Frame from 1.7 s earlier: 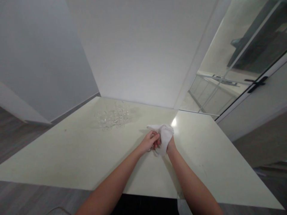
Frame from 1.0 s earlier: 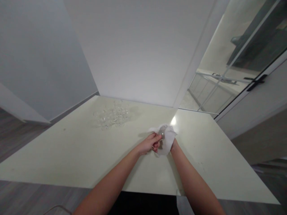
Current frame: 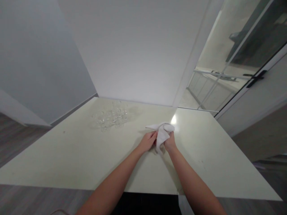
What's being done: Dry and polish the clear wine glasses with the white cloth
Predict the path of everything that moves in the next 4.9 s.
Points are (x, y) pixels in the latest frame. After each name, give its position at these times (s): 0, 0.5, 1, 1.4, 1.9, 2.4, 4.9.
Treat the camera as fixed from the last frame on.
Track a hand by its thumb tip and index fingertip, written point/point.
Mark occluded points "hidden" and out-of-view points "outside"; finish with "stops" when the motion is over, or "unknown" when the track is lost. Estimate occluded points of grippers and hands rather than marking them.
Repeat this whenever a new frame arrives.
white cloth: (162, 134) (161, 134) (162, 134) (162, 134) (163, 140) (165, 147) (163, 142)
clear wine glass: (157, 138) (156, 139) (159, 137) (155, 134) (157, 134) (157, 135) (157, 131)
left hand: (160, 133)/(158, 141) (162, 135)/(158, 142) (159, 133)/(155, 145) (157, 136)/(155, 132) (161, 140)/(157, 131) (159, 141)/(157, 131) (156, 137)/(162, 132)

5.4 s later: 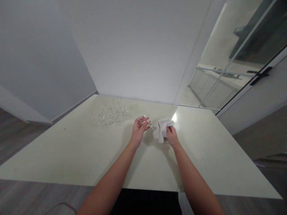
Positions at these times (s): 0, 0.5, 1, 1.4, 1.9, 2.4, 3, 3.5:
white cloth: (162, 130) (163, 144) (159, 145) (162, 146) (155, 143) (159, 137) (157, 140) (158, 141)
clear wine glass: (151, 126) (157, 130) (154, 130) (155, 130) (153, 128) (150, 125) (154, 131) (151, 127)
left hand: (148, 122)/(145, 118) (153, 126)/(158, 122) (151, 124)/(157, 122) (149, 123)/(154, 122) (154, 126)/(152, 123) (142, 120)/(143, 116) (160, 135)/(155, 121) (155, 130)/(149, 118)
right hand: (164, 127)/(162, 128) (155, 137)/(154, 140) (152, 139)/(152, 140) (155, 137)/(153, 139) (153, 135)/(151, 135) (164, 124)/(161, 125) (159, 128)/(157, 129) (159, 127)/(157, 131)

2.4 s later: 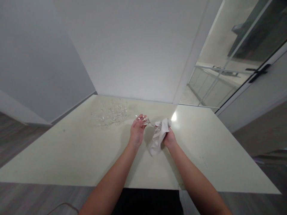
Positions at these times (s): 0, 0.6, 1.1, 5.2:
clear wine glass: (149, 124) (154, 130) (151, 126) (177, 118)
left hand: (141, 120)/(142, 115) (159, 134)/(155, 120) (155, 129)/(148, 117) (152, 129)/(154, 122)
right hand: (164, 123)/(161, 124) (159, 127)/(157, 128) (159, 126)/(157, 130) (155, 127)/(156, 122)

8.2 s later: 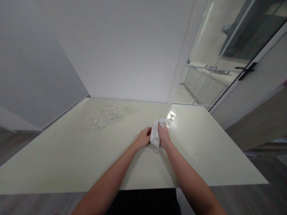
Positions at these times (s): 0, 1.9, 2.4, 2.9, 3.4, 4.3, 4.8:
clear wine glass: (150, 135) (152, 134) (150, 135) (149, 135) (149, 135) (149, 135) (153, 130)
left hand: (156, 135)/(157, 131) (155, 129)/(153, 139) (155, 129)/(153, 137) (153, 128)/(153, 135) (154, 129)/(154, 135) (154, 128)/(155, 133) (153, 127)/(154, 135)

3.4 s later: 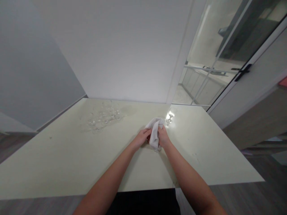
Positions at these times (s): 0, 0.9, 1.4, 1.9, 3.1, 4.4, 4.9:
white cloth: (155, 133) (154, 133) (156, 133) (154, 133) (158, 144) hidden (156, 147)
clear wine glass: (148, 136) (149, 136) (152, 130) (149, 134) (151, 129) (147, 133) (148, 132)
left hand: (153, 130)/(153, 136) (154, 129)/(155, 133) (152, 127)/(153, 136) (155, 130)/(155, 136) (157, 136)/(153, 122) (154, 135)/(148, 133) (154, 136)/(148, 133)

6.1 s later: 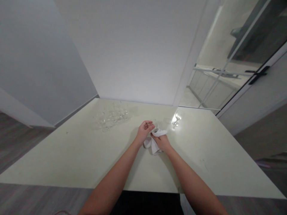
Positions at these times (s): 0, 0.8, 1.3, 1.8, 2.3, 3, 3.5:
white cloth: (154, 142) (153, 150) (151, 148) (153, 142) (156, 136) (155, 142) (156, 139)
clear wine glass: (153, 130) (154, 130) (152, 131) (156, 132) (151, 127) (155, 132) (146, 123)
left hand: (155, 125)/(152, 123) (156, 128)/(156, 124) (155, 127)/(155, 125) (155, 135)/(158, 127) (154, 127)/(149, 120) (163, 138)/(157, 125) (155, 125)/(144, 114)

